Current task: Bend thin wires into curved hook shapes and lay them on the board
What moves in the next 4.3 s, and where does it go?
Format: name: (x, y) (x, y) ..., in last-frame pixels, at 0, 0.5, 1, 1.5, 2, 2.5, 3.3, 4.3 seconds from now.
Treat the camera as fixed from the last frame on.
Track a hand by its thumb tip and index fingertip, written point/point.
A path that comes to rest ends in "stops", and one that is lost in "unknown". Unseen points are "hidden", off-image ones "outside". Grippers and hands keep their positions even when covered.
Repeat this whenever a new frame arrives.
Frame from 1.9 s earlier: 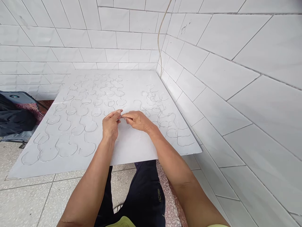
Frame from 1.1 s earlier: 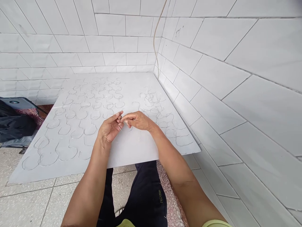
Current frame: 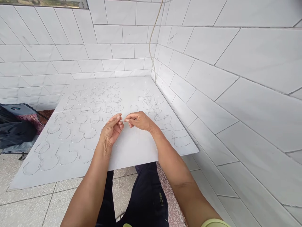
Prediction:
thin bent metal wire: (123, 121) (122, 123) (120, 118) (122, 120) (127, 115) (126, 117) (124, 118) (127, 116)
left hand: (121, 117)/(120, 115) (120, 117)/(118, 115) (116, 116)/(113, 115) (116, 115)/(117, 119) (123, 118)/(126, 117) (121, 117)/(122, 116) (120, 119)/(121, 119) (124, 119)/(124, 124)
right hand: (126, 121)/(125, 124) (126, 123)/(125, 127) (130, 113)/(127, 119) (127, 119)/(127, 121) (130, 112)/(129, 114) (130, 116)/(128, 116) (127, 116)/(126, 119) (129, 112)/(128, 115)

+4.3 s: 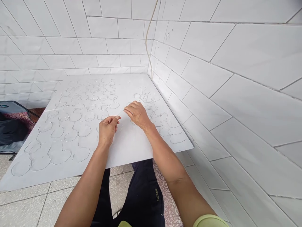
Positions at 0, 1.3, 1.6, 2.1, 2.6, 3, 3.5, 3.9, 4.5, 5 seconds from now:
thin bent metal wire: (122, 113) (122, 117) (122, 119) (122, 118) (122, 117) (124, 120) (125, 115) (121, 116) (120, 116) (118, 117)
right hand: (125, 110)/(124, 113) (125, 111)/(121, 109) (128, 114)/(120, 114) (127, 111)/(121, 111) (127, 109)/(123, 107) (123, 110)/(123, 113) (128, 104)/(127, 108) (123, 110)/(123, 114) (123, 113)/(122, 115) (123, 115)/(121, 119)

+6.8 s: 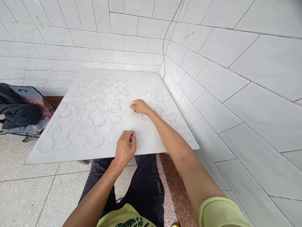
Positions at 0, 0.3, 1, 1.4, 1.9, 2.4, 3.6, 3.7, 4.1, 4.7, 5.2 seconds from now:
thin bent metal wire: (142, 102) (142, 102) (142, 102) (142, 102) (142, 102) hidden (139, 105) (137, 108) (134, 106) (135, 112) (131, 110)
left hand: (134, 135)/(136, 134) (134, 136)/(137, 135) (134, 136)/(137, 135) (135, 136)/(138, 135) (134, 136)/(137, 135) (134, 136)/(137, 136) (134, 113)/(135, 110) (134, 111)/(136, 110) (128, 109)/(131, 113) (132, 111)/(134, 113) (129, 109)/(130, 110)
right hand: (131, 107)/(131, 109) (132, 106)/(132, 109) (140, 102)/(139, 106) (150, 114)/(150, 116) (149, 114)/(149, 118) unknown

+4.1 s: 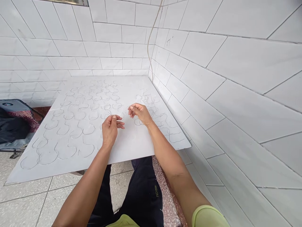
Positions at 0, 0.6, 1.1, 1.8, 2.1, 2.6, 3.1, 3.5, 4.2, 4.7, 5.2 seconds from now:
thin bent metal wire: (122, 112) (123, 117) (120, 116) (119, 115) (125, 114) (125, 114) (124, 111) (121, 115) (123, 116) (121, 118) (121, 118)
left hand: (116, 115)/(120, 119) (121, 116)/(123, 118) (117, 116)/(119, 116) (115, 114)/(118, 116) (125, 120)/(124, 118) (124, 118)/(125, 118) (122, 119)/(122, 117) (117, 119)/(117, 119) (118, 121)/(120, 121) (119, 121)/(120, 121) (118, 118)/(119, 120)
right hand: (130, 107)/(129, 110) (124, 112)/(121, 114) (120, 116)/(119, 118) (122, 115)/(118, 118) (127, 110)/(123, 113) (125, 112)/(122, 114) (125, 114)/(120, 113) (125, 115)/(120, 114) (126, 116)/(125, 120) (122, 117)/(121, 121) (122, 118)/(124, 125)

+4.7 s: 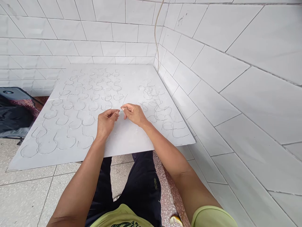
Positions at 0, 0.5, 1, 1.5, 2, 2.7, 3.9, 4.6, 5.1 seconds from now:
left hand: (119, 112)/(121, 112) (118, 110)/(120, 112) (122, 105)/(121, 107) (122, 107)/(120, 110) (118, 113)/(118, 113) (114, 115)/(115, 113) stops
right hand: (123, 109)/(121, 112) (123, 110)/(124, 116) (119, 115)/(118, 120) (122, 115)/(121, 120) (125, 109)/(121, 112) (125, 112)/(121, 115) (123, 112)/(121, 116) (120, 112)/(119, 116) (120, 114)/(119, 119)

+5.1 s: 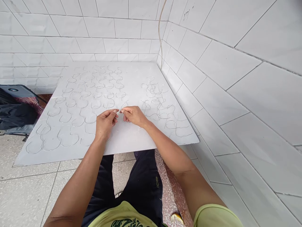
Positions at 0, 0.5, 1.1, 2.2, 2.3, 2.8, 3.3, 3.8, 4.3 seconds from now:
thin bent metal wire: (120, 111) (120, 111) (118, 113) (123, 110) (123, 110) (125, 112) (125, 111) (126, 115) (125, 110)
left hand: (118, 111)/(119, 111) (117, 112)/(118, 114) (119, 112)/(118, 114) (121, 115)/(120, 116) (122, 115)/(121, 115) (124, 115)/(123, 116) (124, 114)/(122, 116) (126, 117)/(124, 120) (121, 112)/(122, 113)
right hand: (122, 111)/(122, 117) (125, 113)/(128, 118) (121, 115)/(124, 120) (126, 107)/(130, 113) (126, 106)/(130, 113) (125, 105)/(128, 111) (127, 104)/(125, 107) (129, 108)/(126, 110) (130, 99)/(128, 106)

